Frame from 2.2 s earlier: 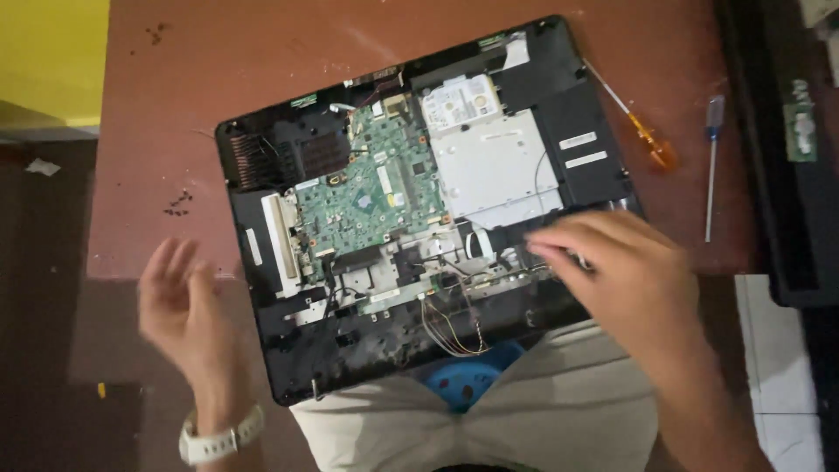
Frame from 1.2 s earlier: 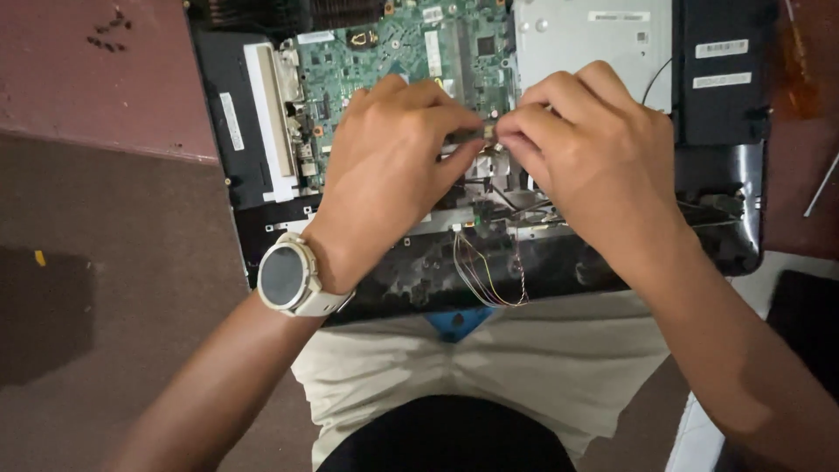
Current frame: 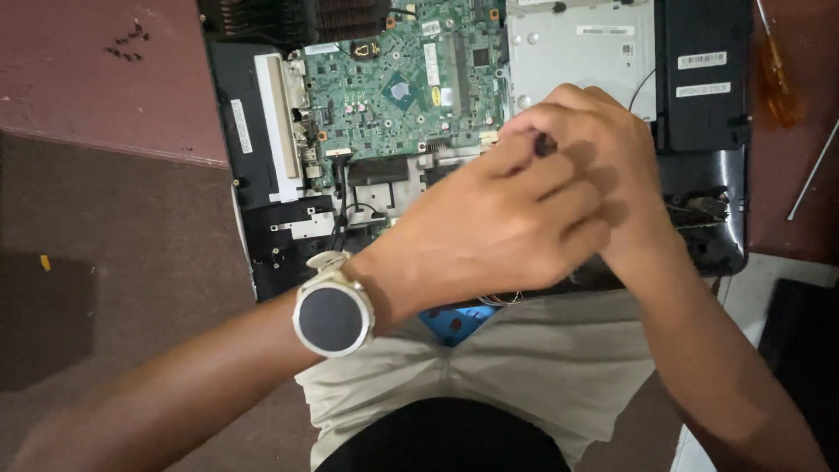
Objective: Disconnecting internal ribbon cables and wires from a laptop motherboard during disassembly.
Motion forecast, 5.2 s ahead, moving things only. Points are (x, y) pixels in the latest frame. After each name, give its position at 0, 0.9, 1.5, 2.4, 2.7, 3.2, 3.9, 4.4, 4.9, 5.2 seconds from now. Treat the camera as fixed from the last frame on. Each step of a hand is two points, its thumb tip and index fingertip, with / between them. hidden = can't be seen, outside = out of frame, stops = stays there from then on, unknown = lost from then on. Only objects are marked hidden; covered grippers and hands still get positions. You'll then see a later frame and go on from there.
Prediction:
left hand: (586, 197)/(574, 218) (562, 139)/(546, 135) (465, 71)/(493, 86) (472, 147)/(469, 148) (474, 143)/(464, 159) (456, 138)/(449, 173) (471, 144)/(470, 147) (466, 143)/(469, 151) (469, 144)/(465, 150) (475, 139)/(467, 159)
right hand: (538, 141)/(515, 156) (678, 241)/(532, 207) (529, 176)/(524, 186) (501, 142)/(504, 141) (501, 143)/(505, 143) (505, 150)/(511, 149) (505, 141)/(508, 142) (502, 142)/(506, 143) (501, 146)/(502, 145) (502, 150)/(507, 149)

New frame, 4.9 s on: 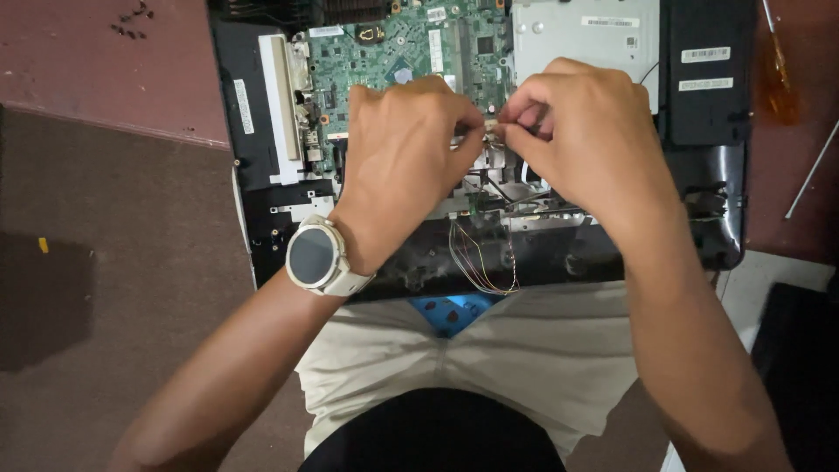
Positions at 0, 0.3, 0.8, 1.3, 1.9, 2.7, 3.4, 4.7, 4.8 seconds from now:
left hand: (477, 126)/(473, 133) (483, 120)/(475, 142) (485, 125)/(483, 142) (477, 128)/(483, 140) (460, 139)/(447, 158) (470, 126)/(471, 143) (477, 124)/(479, 135) (487, 130)/(485, 133) (482, 127)/(486, 129)
right hand: (508, 129)/(510, 128) (510, 134)/(515, 132) (494, 162)/(510, 145) (502, 138)/(512, 145) (504, 141)/(509, 139) (505, 137)/(508, 149) (503, 135)/(507, 142) (501, 137)/(502, 139) (503, 138)/(501, 138)

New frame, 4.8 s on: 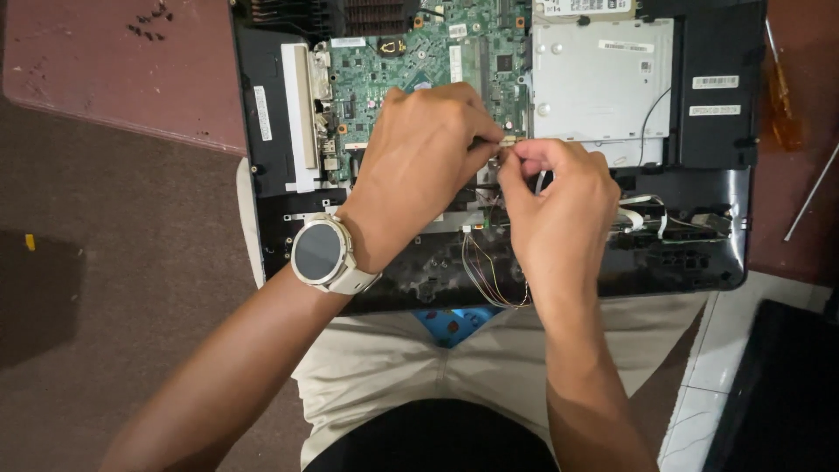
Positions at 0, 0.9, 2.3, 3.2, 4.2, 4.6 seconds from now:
left hand: (493, 145)/(496, 147) (498, 149)/(494, 150) (486, 139)/(484, 142) (477, 130)/(482, 146) (480, 131)/(470, 146) (565, 299)/(553, 311)
right hand: (513, 156)/(511, 156) (507, 155)/(511, 165) (517, 142)/(519, 133) (518, 139)/(516, 148) (504, 140)/(517, 140) (564, 301)/(560, 264)

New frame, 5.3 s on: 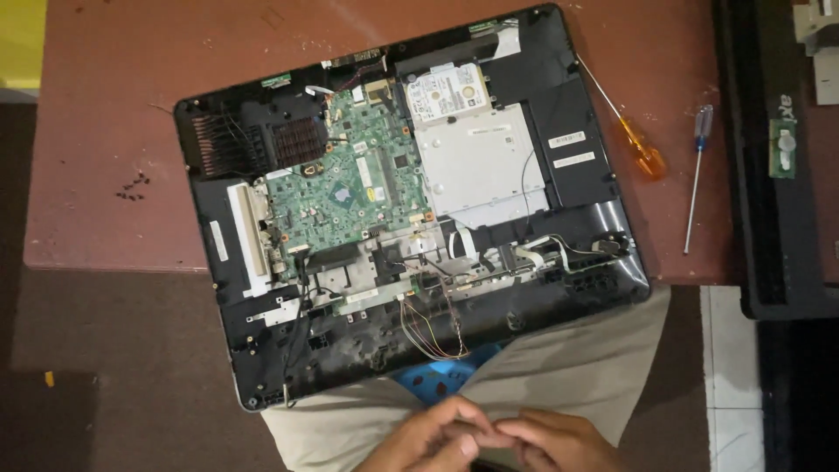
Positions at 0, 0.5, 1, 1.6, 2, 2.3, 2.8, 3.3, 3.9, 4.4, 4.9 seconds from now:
left hand: (475, 432)/(489, 434) (476, 434)/(496, 431) (453, 421)/(460, 417) (396, 413)/(411, 424) (382, 408)/(398, 417) (377, 403)/(394, 414) (377, 403)/(393, 414) (373, 404)/(392, 414) (366, 399)/(384, 410) (440, 295)/(435, 280) (423, 276)/(430, 320)
right hand: (520, 443)/(498, 429) (513, 419)/(503, 421) (491, 281)/(481, 277) (456, 279)/(451, 273) (462, 268)/(466, 274) (457, 269)/(464, 279) (450, 264)/(465, 280) (455, 265)/(460, 279) (449, 266)/(463, 279) (452, 254)/(457, 272) (450, 265)/(478, 283)

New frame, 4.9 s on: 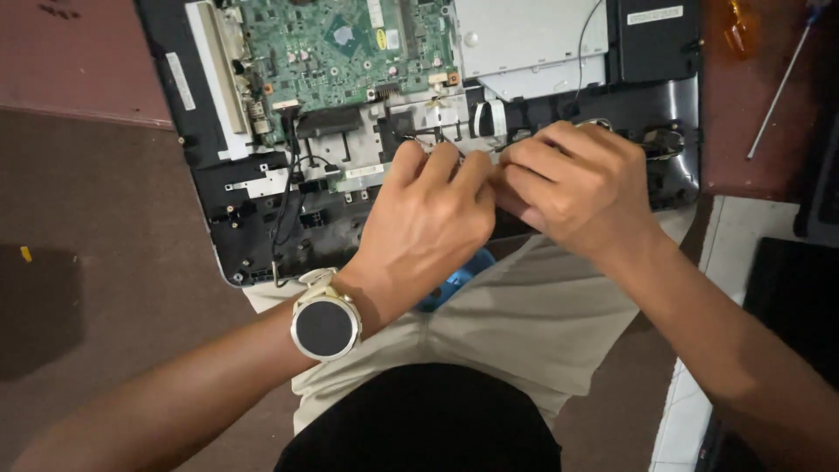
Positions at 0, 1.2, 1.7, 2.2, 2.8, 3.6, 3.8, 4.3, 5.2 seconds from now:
left hand: (459, 163)/(461, 218) (515, 157)/(535, 156) (517, 167)/(525, 155) (515, 165)/(520, 153) (514, 162)/(518, 155) (514, 156)/(519, 149) (516, 156)/(519, 148) (501, 165)/(504, 149) (462, 327)/(449, 327)
right hand: (492, 154)/(521, 180) (574, 140)/(558, 128) (567, 141)/(563, 130) (572, 128)/(566, 130) (562, 114)/(579, 143) (555, 127)/(572, 139) (559, 131)/(585, 147) (572, 140)/(585, 139) (605, 272)/(604, 265)

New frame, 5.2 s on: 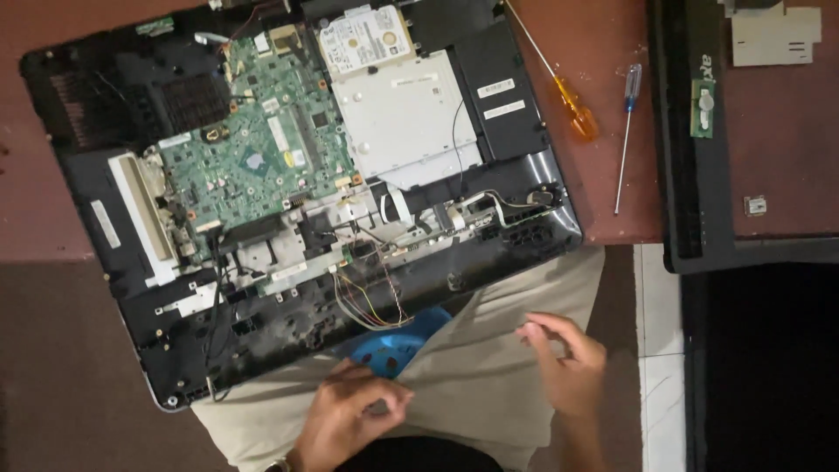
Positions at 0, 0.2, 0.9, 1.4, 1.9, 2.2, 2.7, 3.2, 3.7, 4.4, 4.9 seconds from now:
left hand: (411, 407)/(395, 410) (381, 397)/(372, 406) (287, 386)/(281, 397) (295, 375)/(260, 353) (300, 367)/(280, 405) (289, 364)/(275, 399) (196, 404)/(207, 393) (186, 363)/(190, 352) (233, 293)/(229, 277) (270, 342)/(279, 341) (376, 355)/(389, 332)
right hand: (530, 325)/(529, 318) (512, 321)/(506, 313) (490, 300)/(496, 310) (493, 295)/(503, 297) (493, 288)/(498, 295) (481, 295)/(486, 294) (503, 310)/(491, 314) (424, 323)/(425, 312) (408, 323)/(406, 318) (442, 319)/(440, 310) (415, 314)/(416, 312)

